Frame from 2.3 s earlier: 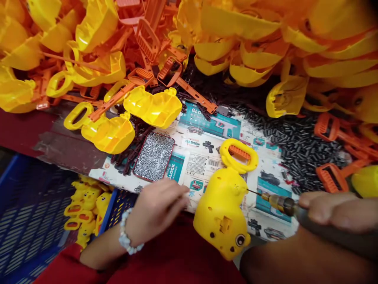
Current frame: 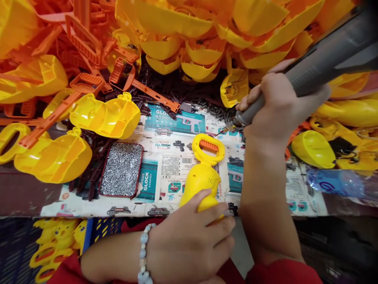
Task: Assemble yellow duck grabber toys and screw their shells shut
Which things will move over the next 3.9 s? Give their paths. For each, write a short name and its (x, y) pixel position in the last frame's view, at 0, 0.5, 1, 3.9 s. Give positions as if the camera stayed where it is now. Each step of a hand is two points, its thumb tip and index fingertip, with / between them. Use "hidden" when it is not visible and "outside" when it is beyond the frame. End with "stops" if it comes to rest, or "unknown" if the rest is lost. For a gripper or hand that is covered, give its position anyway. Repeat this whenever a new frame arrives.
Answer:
gray electric screwdriver: (314, 71) (298, 75) (307, 73) (358, 138)
left hand: (236, 274)/(231, 241) (246, 283)/(229, 234) (243, 266)/(228, 236) (244, 279)/(234, 228)
right hand: (263, 81)/(281, 73) (255, 84)/(266, 79) (250, 89)/(264, 86) (323, 121)/(336, 113)

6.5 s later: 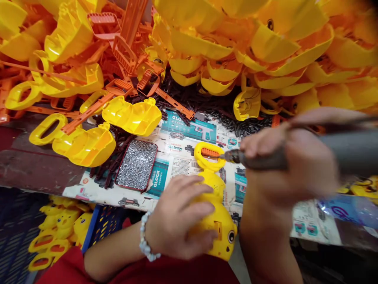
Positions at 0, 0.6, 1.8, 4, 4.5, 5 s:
assembled yellow duck grabber toy: (213, 197) (207, 192) (172, 191) hidden hidden hidden
gray electric screwdriver: (331, 154) (292, 116) hidden hidden hidden (361, 192)
yellow duck half shell (base): (81, 145) (81, 145) (81, 145) (82, 148) (137, 167) (218, 195)
left hand: (218, 232)/(216, 212) (245, 270)/(237, 239) (185, 263)/(188, 275) (95, 166)/(91, 154) unknown
right hand: (283, 136)/(300, 131) (222, 118)/(232, 118) (216, 254)/(218, 264) (128, 212)/(126, 218) (129, 223)/(128, 217) (242, 189)/(224, 157)

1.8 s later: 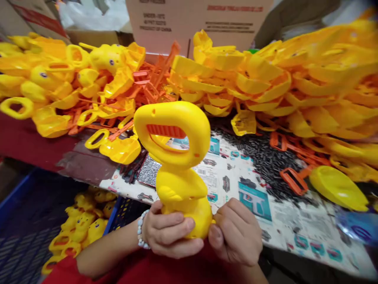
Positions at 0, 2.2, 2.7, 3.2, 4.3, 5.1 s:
yellow duck half shell (base): (119, 148) (118, 150) (155, 163) (216, 185) (229, 201) (197, 182)
left hand: (188, 237)/(190, 247) (128, 162)/(126, 153) unknown
right hand: (209, 219)/(212, 230) (147, 196)/(145, 202) (149, 200)/(147, 199) (232, 180)/(221, 159) (266, 157)/(239, 152) (221, 129)/(218, 129)

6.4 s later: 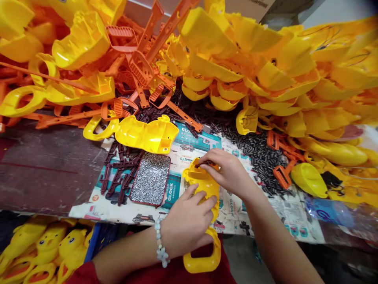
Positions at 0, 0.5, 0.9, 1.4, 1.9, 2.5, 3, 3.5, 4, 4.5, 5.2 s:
yellow duck half shell (base): (202, 193) (202, 193) (202, 195) (201, 196) (201, 196) (204, 204) (204, 204) (211, 198) (215, 196) (213, 207) (218, 200)
dark brown plastic link: hidden hidden hidden (221, 156) (207, 166) (214, 169) stops
orange trigger lever: (158, 41) (158, 41) (158, 41) (158, 41) (158, 41) outside outside (238, 200) (222, 218) (222, 209) (216, 207)
left hand: (217, 238)/(212, 212) (215, 239)/(212, 213) (216, 241)/(210, 215) (215, 239)/(212, 218) (217, 239)/(213, 216) (143, 117)/(146, 113) (143, 16)/(144, 23) (226, 222)/(220, 196) (223, 198)/(223, 183) (202, 182)/(213, 160) (202, 184)/(212, 163)
right hand: (203, 163)/(200, 166) (202, 165)/(201, 168) (189, 129)/(190, 128) (232, 157)/(228, 157) (217, 168)/(217, 175) (233, 182)/(226, 164) (246, 180)/(233, 165) (234, 240)/(228, 220) unknown

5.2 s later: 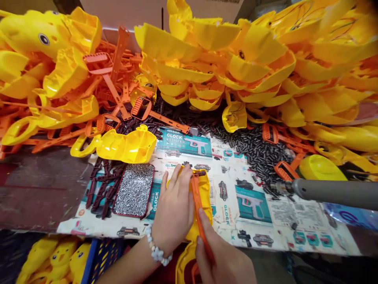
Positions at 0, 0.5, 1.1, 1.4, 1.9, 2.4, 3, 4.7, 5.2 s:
yellow duck half shell (base): (200, 209) (194, 218) (202, 217) (201, 214) (197, 215) (197, 218) (191, 198) (260, 191) (214, 181)
dark brown plastic link: hidden (188, 177) (182, 183) (183, 185) (187, 186) (189, 187) (184, 197) hidden hidden
dark brown plastic link: (200, 173) (200, 173) (193, 178) (193, 177) (195, 178) (196, 178) (191, 184) hidden hidden
orange trigger lever: (200, 217) (201, 224) (206, 231) (206, 227) (206, 226) (208, 228) (203, 206) hidden (213, 188)
small dark metal spring: hidden hidden hidden (248, 155) (197, 200) (192, 199) (186, 190) hidden hidden
yellow duck half shell (cover): hidden hidden hidden hidden hidden hidden hidden outside (234, 199)
left hand: (185, 193)/(192, 170) (195, 181)/(192, 170) (187, 182)/(188, 175) (186, 182)/(187, 175) (187, 184)/(188, 176) (186, 187)/(188, 178) (183, 196)/(183, 184) (320, 127)/(271, 96) (159, 207)/(174, 189)
right hand: (203, 240)/(199, 211) (200, 241)/(198, 229) (249, 163)/(245, 160) (242, 154)/(241, 153) (200, 203)/(198, 205) (197, 199)/(192, 198) (189, 192)/(186, 192) outside (274, 185)/(260, 176)

